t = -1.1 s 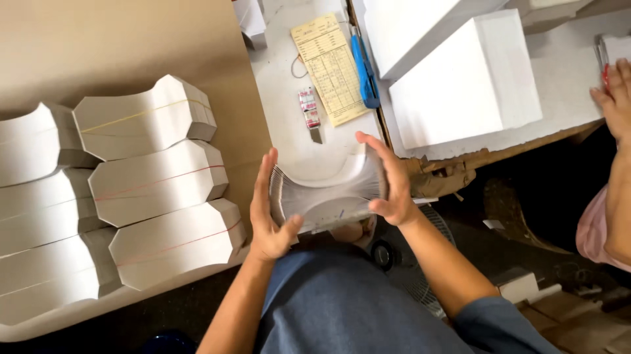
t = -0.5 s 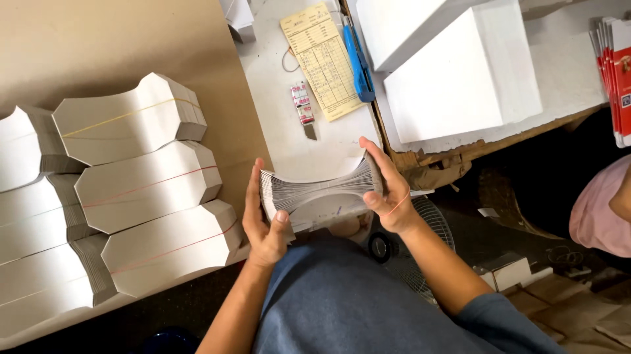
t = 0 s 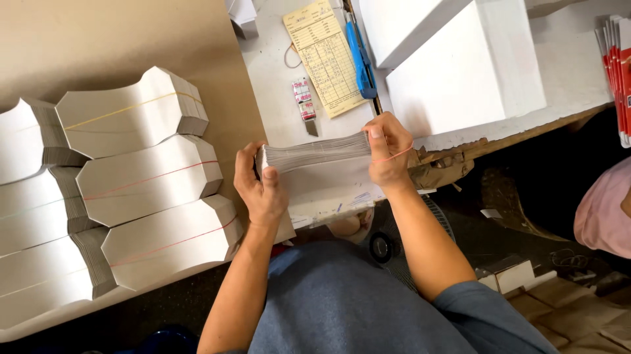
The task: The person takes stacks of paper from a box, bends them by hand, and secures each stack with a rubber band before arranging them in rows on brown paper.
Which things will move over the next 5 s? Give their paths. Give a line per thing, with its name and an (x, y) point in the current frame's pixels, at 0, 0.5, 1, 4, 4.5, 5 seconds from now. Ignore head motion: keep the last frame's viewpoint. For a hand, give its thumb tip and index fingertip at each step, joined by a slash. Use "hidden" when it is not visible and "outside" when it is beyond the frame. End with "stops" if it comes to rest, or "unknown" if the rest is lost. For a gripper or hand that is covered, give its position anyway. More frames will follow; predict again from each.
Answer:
stack of white die-cut paper: (315, 157) (333, 198) (333, 186) hidden hidden (342, 188)
left hand: (272, 168)/(264, 147) (287, 199)/(299, 172) (294, 205)/(264, 156) unknown
right hand: (376, 128)/(366, 135) (389, 149)/(367, 137) (371, 195)/(378, 135) unknown

